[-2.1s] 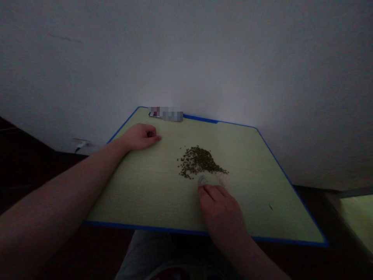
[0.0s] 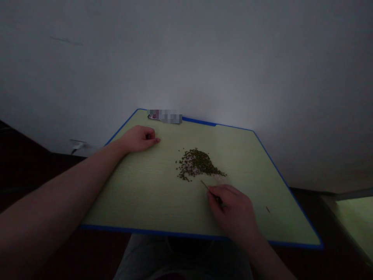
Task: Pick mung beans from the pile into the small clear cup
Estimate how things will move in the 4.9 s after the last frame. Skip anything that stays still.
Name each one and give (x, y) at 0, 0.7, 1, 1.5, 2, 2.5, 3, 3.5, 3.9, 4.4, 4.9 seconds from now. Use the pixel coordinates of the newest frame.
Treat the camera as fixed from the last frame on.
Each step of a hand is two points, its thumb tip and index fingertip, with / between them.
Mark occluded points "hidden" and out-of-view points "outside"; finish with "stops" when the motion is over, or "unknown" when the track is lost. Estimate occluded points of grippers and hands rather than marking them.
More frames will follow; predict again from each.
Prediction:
clear plastic protractor: (209, 190) (195, 189) (193, 188) (190, 181) (202, 182) (216, 183) (213, 185) (210, 184) (208, 187) (207, 182) (208, 186)
right hand: (212, 192)/(205, 192) (198, 193)/(191, 194) (197, 195)/(191, 193) (191, 192)/(183, 186) (200, 196)/(191, 190) (213, 197)/(204, 190) (216, 190)/(210, 187) (215, 189)/(209, 187) (212, 192)/(205, 191) (211, 186)/(204, 184) (210, 188)/(204, 187)

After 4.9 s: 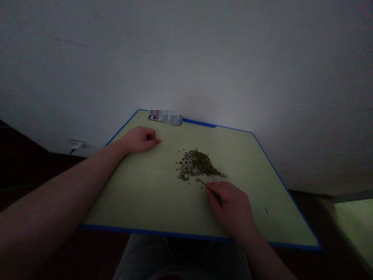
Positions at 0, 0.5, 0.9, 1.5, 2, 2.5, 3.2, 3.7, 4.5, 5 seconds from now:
clear plastic protractor: (207, 187) (201, 184) (199, 181) (193, 183) (186, 195) (198, 215) (212, 227) (214, 216) (183, 211) (198, 223)
right hand: (210, 189)/(204, 188) (203, 186)/(197, 184) (204, 186)/(199, 182) (197, 181)/(193, 175) (189, 191)/(185, 185) (202, 208)/(197, 205) (217, 220)/(210, 216) (219, 212)/(212, 209) (185, 204)/(179, 202) (203, 217)/(196, 217)

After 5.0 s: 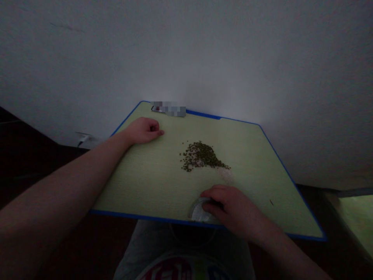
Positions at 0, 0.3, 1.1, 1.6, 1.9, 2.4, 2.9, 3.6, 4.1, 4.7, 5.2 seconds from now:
clear plastic protractor: (202, 212) (209, 214) (193, 209) (198, 212) (199, 212) (201, 213) (184, 208) (202, 223) (193, 199) (211, 174) (216, 176)
right hand: (206, 206)/(200, 205) (213, 207)/(206, 205) (197, 203)/(190, 194) (204, 209)/(196, 200) (206, 210)/(196, 201) (211, 212)/(200, 203) (196, 207)/(179, 210) (217, 224)/(199, 227) (210, 207)/(191, 196) (212, 189)/(203, 177) (217, 193)/(206, 179)

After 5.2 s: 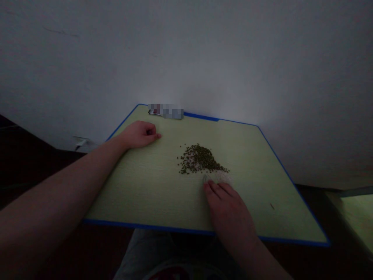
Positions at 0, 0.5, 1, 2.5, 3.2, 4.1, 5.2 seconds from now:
clear plastic protractor: (214, 180) (221, 179) (210, 181) (210, 179) (211, 178) (206, 184) (204, 181)
right hand: (216, 198)/(204, 184) (221, 196)/(210, 183) (219, 188)/(208, 179) (215, 190)/(204, 180) (214, 189)/(205, 179) (213, 194)/(202, 184) (212, 190)/(200, 179)

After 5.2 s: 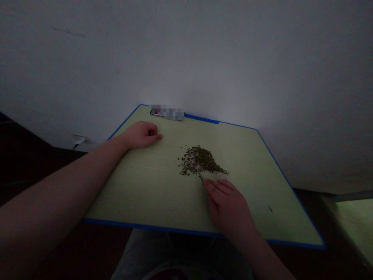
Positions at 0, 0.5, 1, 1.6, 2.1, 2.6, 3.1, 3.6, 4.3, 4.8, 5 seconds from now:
clear plastic protractor: (205, 182) (202, 185) (200, 184) (198, 185) (198, 180) (197, 182) (199, 188) (196, 190) (194, 192) (188, 189) (198, 187)
right hand: (212, 191)/(200, 181) (210, 193)/(199, 183) (209, 193)/(197, 183) (208, 193)/(195, 184) (204, 185)/(194, 178) (201, 184)/(191, 180) (205, 188)/(193, 184) (203, 192)/(192, 188) (200, 191)/(193, 182) (192, 188)/(187, 175) (204, 185)/(199, 174)

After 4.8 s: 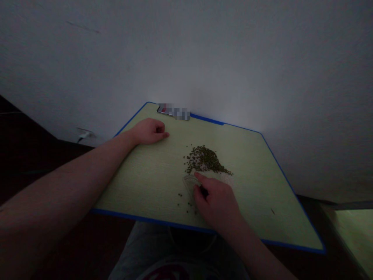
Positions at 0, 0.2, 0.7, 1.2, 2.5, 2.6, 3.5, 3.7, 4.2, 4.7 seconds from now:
clear plastic protractor: (193, 187) (203, 185) (228, 188) (185, 176) (196, 215) (198, 216) (188, 214) (191, 215) (194, 216) (177, 228)
right hand: (197, 186)/(192, 173) (209, 183)/(204, 172) (232, 181)/(228, 172) (194, 177)/(181, 171) (206, 212)/(190, 203) (207, 214)/(191, 202) (197, 211)/(184, 202) (199, 212)/(185, 202) (204, 216)/(190, 205) (185, 228)/(170, 235)

